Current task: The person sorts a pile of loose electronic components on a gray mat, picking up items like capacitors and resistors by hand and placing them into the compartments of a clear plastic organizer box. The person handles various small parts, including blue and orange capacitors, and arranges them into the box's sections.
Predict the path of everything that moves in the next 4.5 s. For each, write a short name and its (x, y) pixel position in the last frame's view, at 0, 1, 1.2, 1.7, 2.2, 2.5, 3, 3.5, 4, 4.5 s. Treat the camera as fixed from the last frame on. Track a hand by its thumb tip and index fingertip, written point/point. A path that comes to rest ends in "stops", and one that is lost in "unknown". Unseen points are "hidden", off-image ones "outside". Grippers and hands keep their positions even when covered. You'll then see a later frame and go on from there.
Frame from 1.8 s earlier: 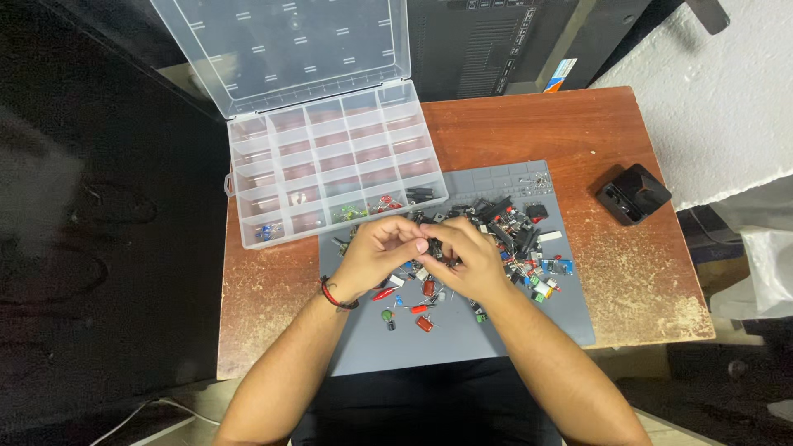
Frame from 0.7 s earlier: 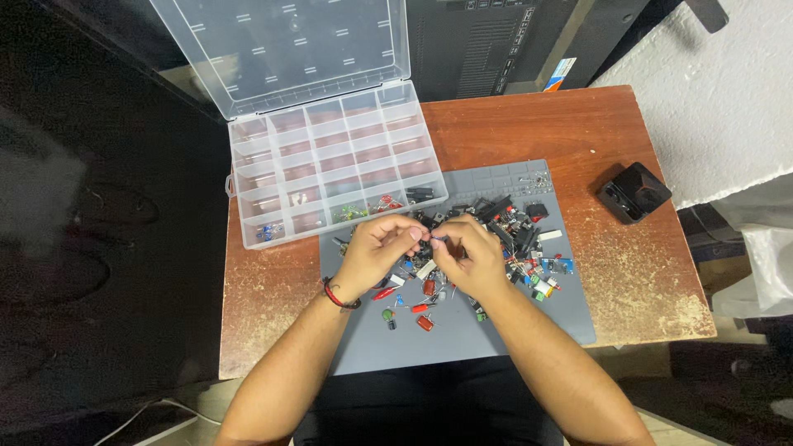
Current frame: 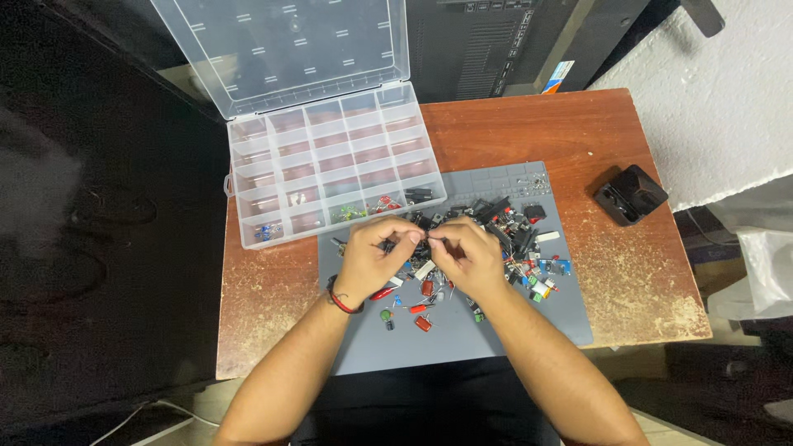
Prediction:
left hand: (420, 233)/(423, 235) (245, 238)/(251, 231) (242, 230)/(266, 210) (361, 202)/(388, 215) (385, 219)/(399, 241) (383, 222)/(400, 236) (406, 260)/(397, 240) (423, 251)/(410, 243) (421, 244)/(410, 247) (417, 238)/(408, 244)
right hand: (433, 236)/(430, 235) (446, 231)/(445, 219) (450, 229)/(456, 213) (456, 224)/(485, 256) (427, 249)/(446, 248) (494, 208)/(499, 204) (529, 257)/(532, 257) (479, 304)/(482, 280) (498, 293)/(509, 268) (467, 284)/(482, 242)

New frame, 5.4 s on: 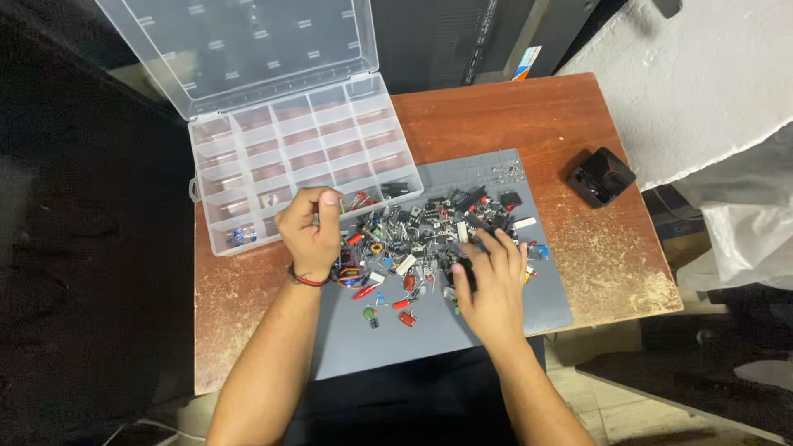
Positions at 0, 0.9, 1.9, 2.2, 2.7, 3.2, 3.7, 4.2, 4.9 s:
left hand: (327, 189)/(340, 197) (370, 234)/(372, 235) (375, 231)/(364, 237) (399, 236)/(396, 237) (407, 232)/(407, 228) (419, 235)/(419, 221) (411, 231)/(419, 229) (418, 235)/(424, 234) (422, 234)/(426, 232)
right hand: (453, 266)/(460, 248) (451, 267)/(452, 247) (450, 267)/(454, 251) (450, 267)/(452, 251) (420, 231)/(416, 228) (432, 231)/(428, 228) stops

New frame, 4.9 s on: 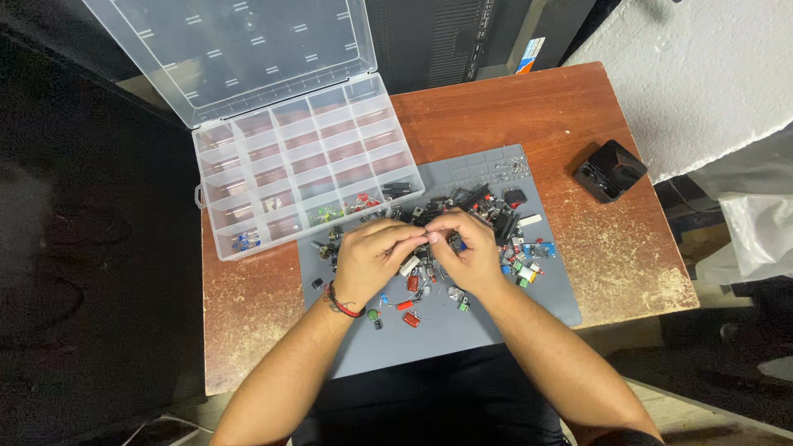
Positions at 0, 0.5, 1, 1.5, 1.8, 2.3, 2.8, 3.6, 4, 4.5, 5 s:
right hand: (431, 230)/(427, 228) (429, 237)/(429, 237) (430, 239)/(431, 239) (424, 242)/(431, 240) (422, 249)/(432, 243) (422, 250)/(434, 245) (424, 251)/(430, 246) (427, 239)/(430, 235) stops

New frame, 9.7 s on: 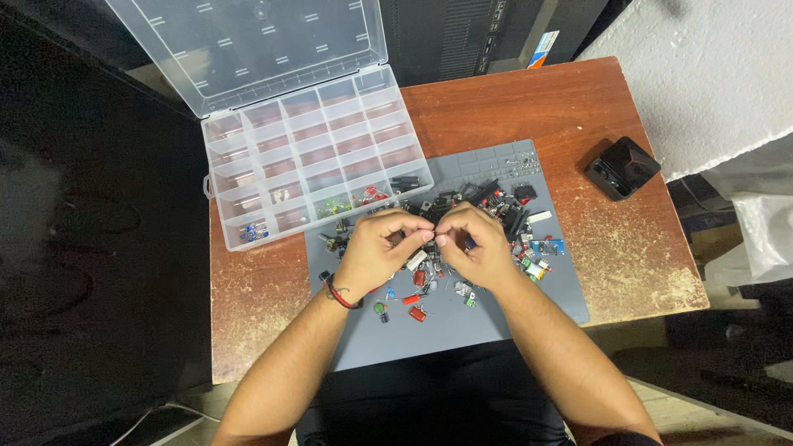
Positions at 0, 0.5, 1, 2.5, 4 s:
small blue LED: (435, 234) (439, 234) (438, 237) (436, 230) (214, 220)
left hand: (431, 231)/(433, 225) (431, 230)/(436, 231) (430, 231)/(435, 233) (427, 229)/(435, 229) (211, 222)/(202, 229)
right hand: (437, 233)/(439, 233) (434, 235)/(442, 237) (434, 238)/(440, 239) (437, 226)/(439, 228) (448, 220)/(447, 218)

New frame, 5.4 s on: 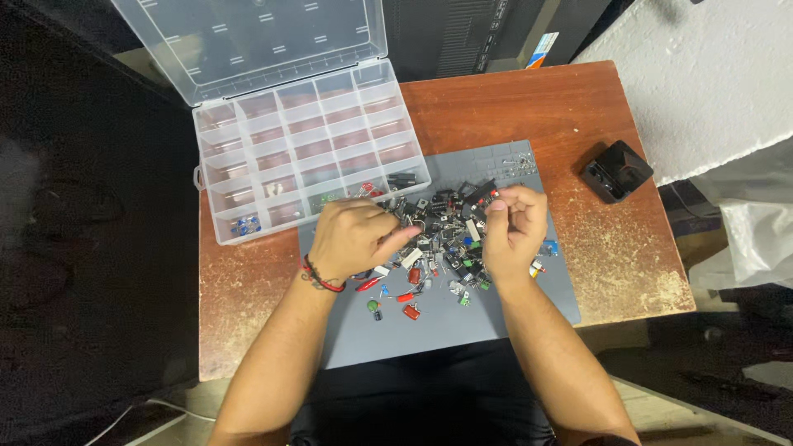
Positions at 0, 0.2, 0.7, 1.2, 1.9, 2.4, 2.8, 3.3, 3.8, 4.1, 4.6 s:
blue push-button switch with orange wires: (357, 272) (357, 272) (357, 272) (357, 272) (357, 272) (357, 272) (357, 272) (346, 273) (402, 240) (422, 221) (427, 222)
left hand: (417, 226)/(384, 239) (399, 202)/(376, 229) (404, 208)/(383, 226) (398, 204)/(376, 226) (419, 246)/(430, 225) (380, 207)/(394, 221) (354, 198)/(369, 212) (365, 203)/(353, 205) (374, 202)/(402, 206) (422, 233)/(425, 200) (424, 225)/(430, 206)
right hand: (501, 199)/(503, 193) (500, 197)/(502, 191) (506, 190)/(510, 185) (414, 268)/(415, 258) (439, 252)/(445, 246) (450, 249)/(454, 243) (429, 263)/(432, 251) (352, 293)/(354, 278) (408, 227)/(408, 221) (433, 201)/(433, 195) (437, 203)/(448, 199)

